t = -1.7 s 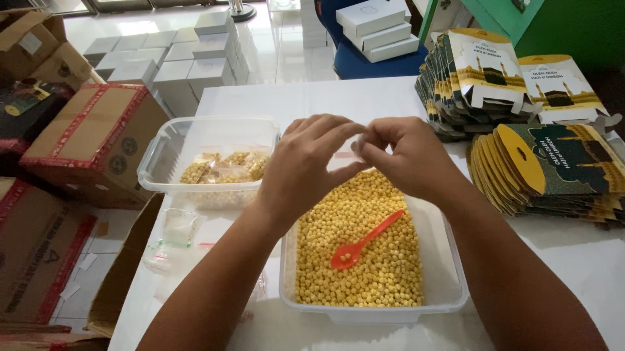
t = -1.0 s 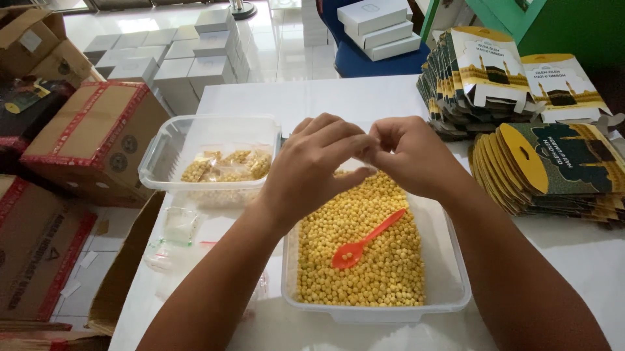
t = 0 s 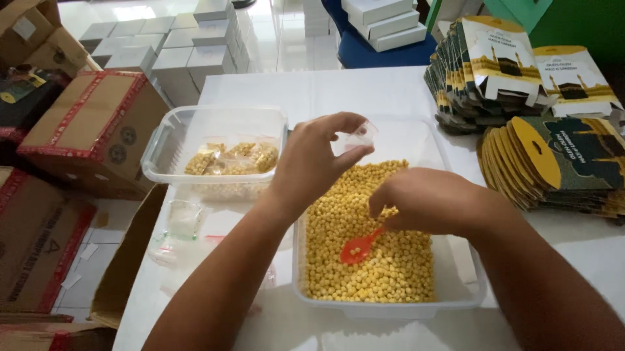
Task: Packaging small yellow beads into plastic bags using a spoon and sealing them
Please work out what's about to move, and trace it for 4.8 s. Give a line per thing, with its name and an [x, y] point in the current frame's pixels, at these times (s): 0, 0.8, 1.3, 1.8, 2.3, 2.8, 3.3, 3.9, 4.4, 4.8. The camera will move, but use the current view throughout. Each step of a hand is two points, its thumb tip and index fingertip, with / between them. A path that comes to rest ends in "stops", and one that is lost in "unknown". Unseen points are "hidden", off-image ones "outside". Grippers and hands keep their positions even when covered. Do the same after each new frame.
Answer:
orange plastic spoon: [372, 239] [356, 238] [404, 193] [428, 151] [420, 148] [417, 146] [412, 166] [361, 241] [425, 174] [430, 138]
small clear zip bag: [356, 137] [357, 142] [358, 151] [364, 160] [363, 161] [362, 162] [357, 131] [360, 125] [362, 144] [363, 152]
left hand: [369, 150]/[365, 122] [367, 157]/[365, 127] [374, 164]/[369, 141] [383, 175]/[380, 148] [378, 175]/[378, 150] [383, 175]/[380, 150] [370, 140]/[358, 122] [375, 134]/[360, 107] [381, 161]/[371, 132] [384, 172]/[378, 140]
right hand: [384, 228]/[377, 220] [367, 228]/[376, 231] [422, 191]/[428, 201] [446, 147]/[451, 147] [433, 143]/[447, 143] [435, 140]/[452, 144] [448, 160]/[440, 166] [370, 227]/[369, 235] [442, 171]/[440, 178] [446, 133]/[454, 139]

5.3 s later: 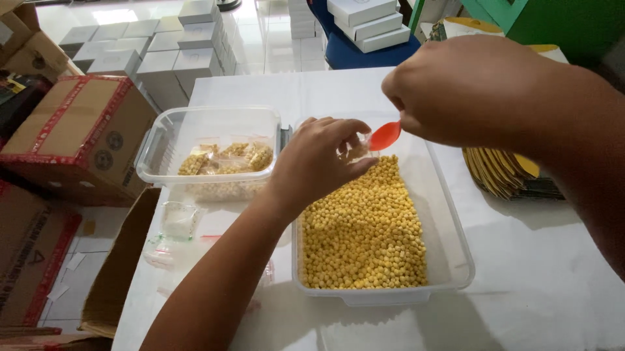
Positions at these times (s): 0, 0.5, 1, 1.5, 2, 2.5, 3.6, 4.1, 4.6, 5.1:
orange plastic spoon: [394, 130] [366, 193] [365, 233] [422, 137] [411, 128] [418, 126] [361, 223] stops
small clear zip bag: [355, 148] [353, 130] [347, 120] [354, 142] [353, 148] [356, 149] [355, 153] [360, 132] [362, 138] [363, 151]
left hand: [375, 164]/[368, 136] [364, 127]/[353, 109] [360, 120]/[349, 99] [371, 154]/[363, 131] [375, 163]/[366, 136] [377, 162]/[367, 134] [370, 150]/[352, 135] [355, 119]/[354, 118] [357, 121]/[354, 125] [364, 127]/[362, 131]
right hand: [414, 116]/[433, 118] [379, 183]/[382, 191] [372, 219]/[382, 229] [438, 133]/[434, 137] [425, 121]/[430, 128] [436, 120]/[438, 124] [362, 190]/[372, 164] [373, 123]/[373, 115] [373, 120]/[372, 123] [363, 133]/[368, 134]

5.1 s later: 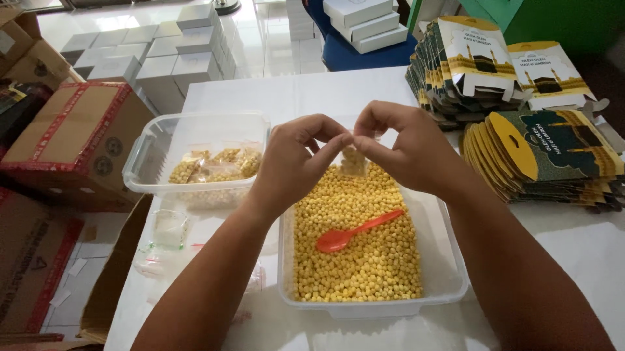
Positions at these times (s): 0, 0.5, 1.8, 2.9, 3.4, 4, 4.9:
small clear zip bag: [353, 159] [342, 152] hidden hidden hidden hidden hidden
small clear zip bag: hidden hidden [211, 268] [338, 139] [346, 149] [347, 149] [343, 153]
left hand: [352, 135]/[351, 139] [342, 133]/[338, 136] [217, 272]/[218, 260] [330, 125]/[332, 130] [347, 149]/[325, 166] [353, 147]/[335, 172] [338, 146]/[350, 150]
right hand: [353, 140]/[358, 141] [357, 136]/[359, 141] [351, 146]/[362, 149] [353, 147]/[359, 151] [349, 153]/[355, 148] [341, 160]/[345, 129] [342, 153]/[342, 161]

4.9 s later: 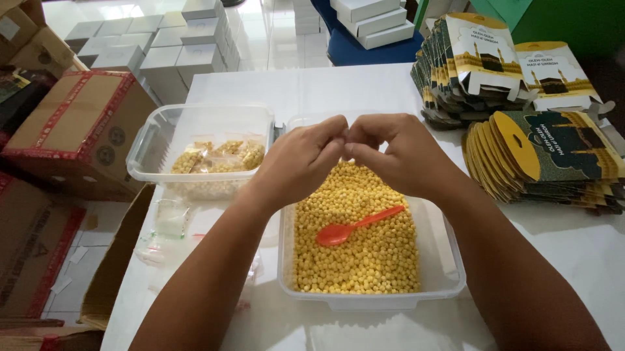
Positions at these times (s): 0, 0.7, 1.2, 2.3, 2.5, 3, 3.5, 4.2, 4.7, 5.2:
left hand: [341, 140]/[352, 144] [348, 140]/[348, 151] [351, 153]/[346, 155] [354, 160]/[351, 144] [357, 166]/[365, 119] [353, 166]/[364, 125] [357, 169]/[361, 141] [358, 154]/[350, 129] [361, 151]/[349, 127] [356, 155]/[347, 131]
right hand: [345, 147]/[345, 154] [351, 150]/[357, 153] [347, 154]/[355, 170] [358, 140]/[364, 163] [363, 129]/[364, 160] [348, 134]/[363, 167] [354, 145]/[374, 167] [364, 176]/[370, 188] [361, 224]/[360, 218] [361, 225]/[375, 223]

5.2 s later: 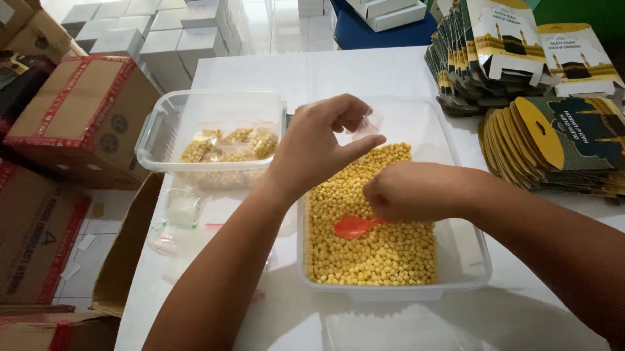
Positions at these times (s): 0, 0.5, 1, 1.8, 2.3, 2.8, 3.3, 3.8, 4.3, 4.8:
orange plastic spoon: [371, 223] [369, 174] [362, 229] [384, 201] [437, 134] [432, 131] [423, 129] [440, 124] [378, 238] [414, 180]
small clear zip bag: [365, 126] [364, 126] [362, 128] [364, 135] [365, 140] [364, 143] [365, 145] [363, 132] [365, 120] [361, 129]
left hand: [379, 140]/[369, 115] [379, 141]/[370, 115] [380, 138]/[371, 114] [379, 148]/[375, 119] [384, 161]/[375, 133] [385, 163]/[373, 137] [383, 162]/[377, 137] [381, 145]/[374, 120] [379, 128]/[367, 105] [383, 146]/[370, 120]
right hand: [378, 212]/[392, 211] [375, 183]/[379, 191] [369, 220]/[373, 227] [394, 192]/[399, 201] [453, 130]/[456, 134] [444, 127]/[454, 134] [435, 124]/[446, 130] [458, 127]/[466, 128] [377, 231]/[383, 237] [432, 177]/[433, 184]

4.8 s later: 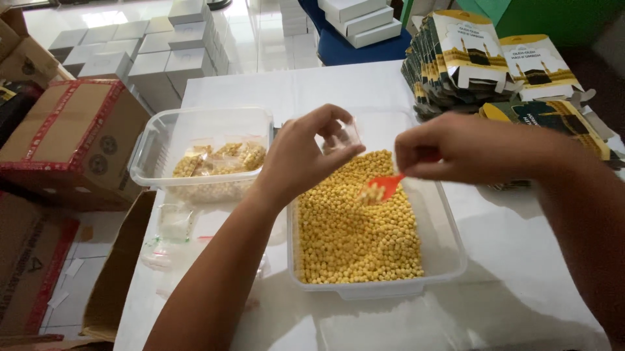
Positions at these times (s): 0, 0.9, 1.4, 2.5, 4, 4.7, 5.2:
orange plastic spoon: [394, 181] [399, 126] [408, 110] [384, 180] [403, 123] [360, 214] [360, 214]
small clear zip bag: [342, 137] [348, 147] [341, 139] [333, 132] [345, 146] [346, 151] [351, 134]
left hand: [363, 151]/[350, 128] [369, 164]/[356, 139] [364, 148]/[350, 126] [360, 138]/[345, 120] [366, 160]/[355, 132] [361, 141]/[339, 136] [349, 119]/[346, 117]
right hand: [411, 177]/[411, 184] [415, 116]/[422, 125] [432, 104]/[451, 112] [400, 176]/[405, 180] [417, 117]/[431, 122] [344, 184]/[361, 159] [357, 119]/[360, 121]

